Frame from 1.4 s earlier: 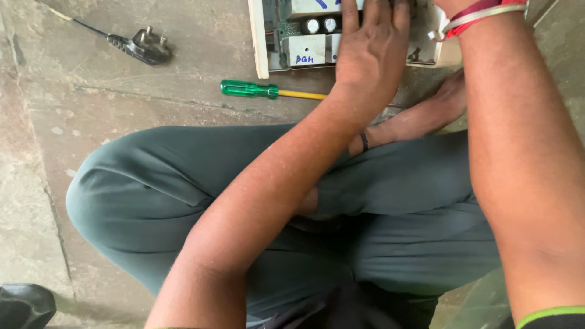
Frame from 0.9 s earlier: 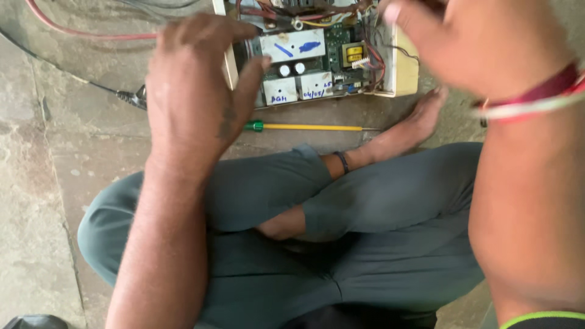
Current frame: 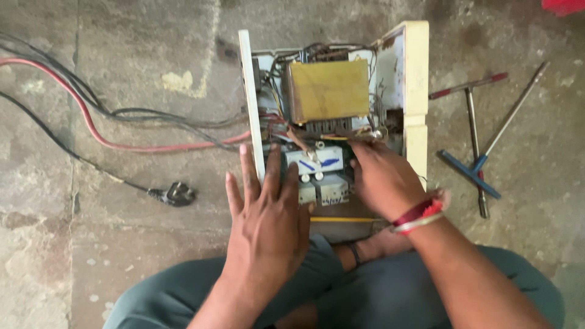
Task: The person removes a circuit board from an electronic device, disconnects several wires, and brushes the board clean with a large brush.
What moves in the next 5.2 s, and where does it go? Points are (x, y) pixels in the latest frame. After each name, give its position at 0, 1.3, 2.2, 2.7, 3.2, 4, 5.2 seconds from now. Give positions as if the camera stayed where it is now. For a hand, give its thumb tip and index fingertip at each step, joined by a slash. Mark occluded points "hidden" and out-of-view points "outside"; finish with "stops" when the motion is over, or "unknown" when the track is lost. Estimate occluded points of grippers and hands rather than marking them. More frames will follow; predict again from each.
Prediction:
open white inverter case with transformer: (334, 117) (334, 117) (334, 117) (334, 117) (334, 117) (334, 117) (346, 120)
left hand: (305, 208)/(291, 164) (312, 190)/(297, 145) (324, 222)/(300, 147) (323, 216)/(300, 149) (324, 214)/(301, 147) (255, 152)/(251, 124) (242, 130)/(248, 118)
right hand: (359, 165)/(350, 141) (375, 166)/(362, 144) (372, 158)/(361, 141) (375, 159)/(358, 146) (372, 160)/(361, 144) (352, 176)/(354, 150) (312, 215)/(308, 149)

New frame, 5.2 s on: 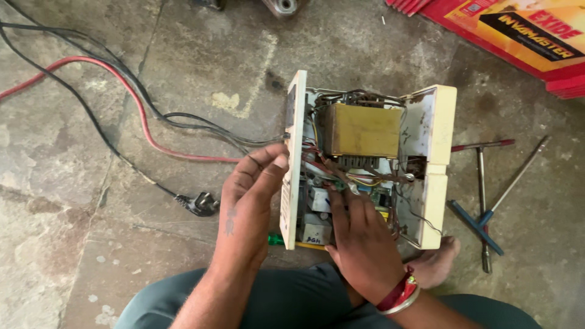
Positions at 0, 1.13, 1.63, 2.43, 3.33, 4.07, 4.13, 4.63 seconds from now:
red-tipped T-handle socket wrench: (483, 187) (501, 169) (491, 181) (453, 227) (406, 174) (398, 156) (395, 155) (387, 176)
open white inverter case with transformer: (366, 164) (355, 150) stops
left hand: (282, 162)/(286, 152) (295, 152)/(295, 150) (338, 254)/(338, 191) (340, 242)/(341, 194) (341, 240)/(343, 196) (347, 240)/(352, 190) (348, 237)/(352, 189) (359, 231)/(357, 188)
right hand: (325, 251)/(332, 187) (498, 160)/(500, 156) unknown

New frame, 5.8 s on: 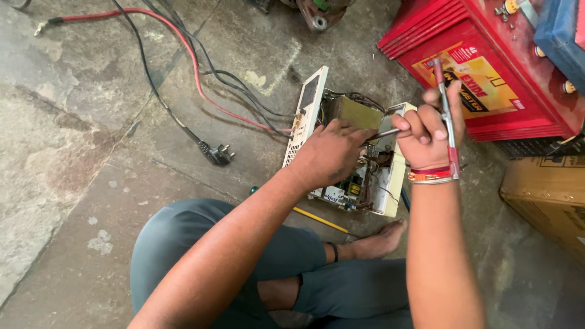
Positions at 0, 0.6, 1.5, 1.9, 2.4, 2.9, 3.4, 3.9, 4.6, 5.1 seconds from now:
red-tipped T-handle socket wrench: (402, 130) (386, 136) (399, 135) (393, 131) (397, 141) (400, 131) (400, 125) (399, 134) (404, 129) (403, 135)
left hand: (360, 152)/(373, 130) (363, 145)/(365, 137) (363, 153)/(365, 138) (363, 157)/(365, 136) (349, 154)/(362, 139) (347, 155)/(361, 136) (350, 154)/(360, 135) (347, 154)/(361, 138) (335, 157)/(360, 136) (338, 158)/(359, 137)
right hand: (464, 89)/(433, 100) (452, 122)/(411, 124) (438, 121)/(411, 125) (456, 133)/(416, 128) (419, 141)/(427, 121) (430, 122)/(418, 103) (442, 141)/(410, 117) (440, 134)/(408, 132) (437, 141)/(436, 115) (434, 123)/(400, 131)

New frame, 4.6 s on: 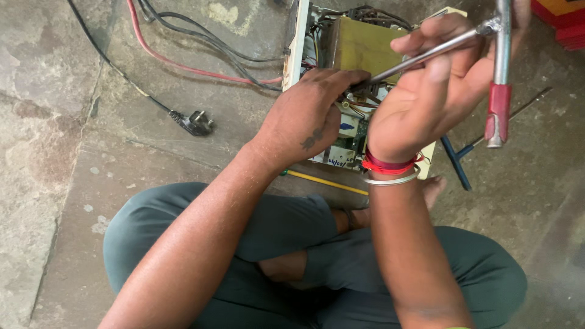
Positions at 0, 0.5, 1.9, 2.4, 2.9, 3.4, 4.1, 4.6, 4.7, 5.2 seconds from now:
red-tipped T-handle socket wrench: (434, 52) (431, 63) (418, 60) (431, 59) (425, 54) (424, 58) (428, 60) (425, 54) (416, 55) (427, 57)
right hand: (493, 71)/(503, 13) (492, 34)/(427, 57) (486, 68)/(483, 9) (507, 40)/(474, 9) (524, 62)/(512, 2) (475, 77)/(514, 19) (466, 62)/(515, 14) (486, 40)/outside (459, 50)/(517, 17) (492, 37)/outside

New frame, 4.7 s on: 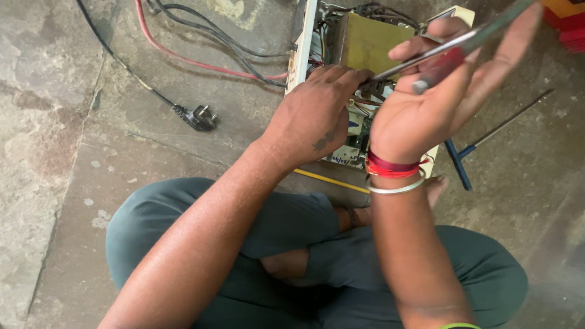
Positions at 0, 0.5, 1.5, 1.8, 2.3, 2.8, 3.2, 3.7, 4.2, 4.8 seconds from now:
red-tipped T-handle socket wrench: (428, 54) (437, 58) (440, 47) (439, 58) (446, 48) (426, 48) (452, 58) (453, 59) (482, 91) (540, 100)
left hand: (336, 110)/(365, 70) (335, 108)/(364, 72) (332, 103)/(366, 64) (331, 100)/(363, 62) (336, 95)/(361, 62) (338, 93)/(360, 63) (340, 96)/(361, 66) (334, 89)/(359, 62) (330, 83)/(354, 52) (370, 95)/(404, 123)
right hand: (473, 50)/(530, 19) (506, 38)/outside (504, 67)/(450, 29) (507, 52)/(429, 55) (535, 54)/(477, 21) (482, 50)/(476, 18) (540, 71)/(473, 19) (545, 76)/(473, 54) outside/(554, 84) outside

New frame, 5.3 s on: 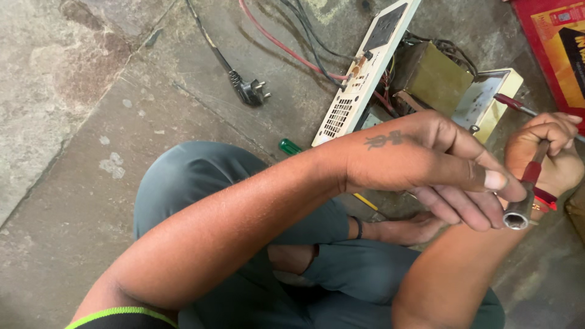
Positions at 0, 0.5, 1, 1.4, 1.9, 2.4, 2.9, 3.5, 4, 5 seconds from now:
red-tipped T-handle socket wrench: (541, 154) outside (582, 155) (509, 172) (474, 165) (481, 154) stops
open white inverter case with transformer: (422, 105) (422, 105) (422, 105) (422, 105) (422, 105) (422, 105) (426, 94) (423, 99) (420, 97) (422, 93)
green circuit board with heat sinks: (381, 148) (381, 148) (381, 148) (381, 148) (381, 148) (381, 148) (374, 136) (368, 152) (366, 153) (368, 149)
left hand: (494, 180)/(507, 198) (417, 65)/(399, 74) (368, 184)/(377, 148) (366, 185)/(377, 151) (357, 73)/(354, 75) (331, 66)/(336, 64) (329, 67)/(329, 67) (334, 62)/(333, 63) (332, 60)/(331, 62) (332, 69)/(330, 65)
right hand: (571, 125)/(577, 132) outside (561, 140)/(583, 126) (500, 145)/(518, 123) (471, 139)/(495, 124) (493, 155)/(488, 158) (357, 148)/(388, 97) (348, 140)/(361, 99) (343, 142)/(356, 102) (342, 141)/(359, 100)

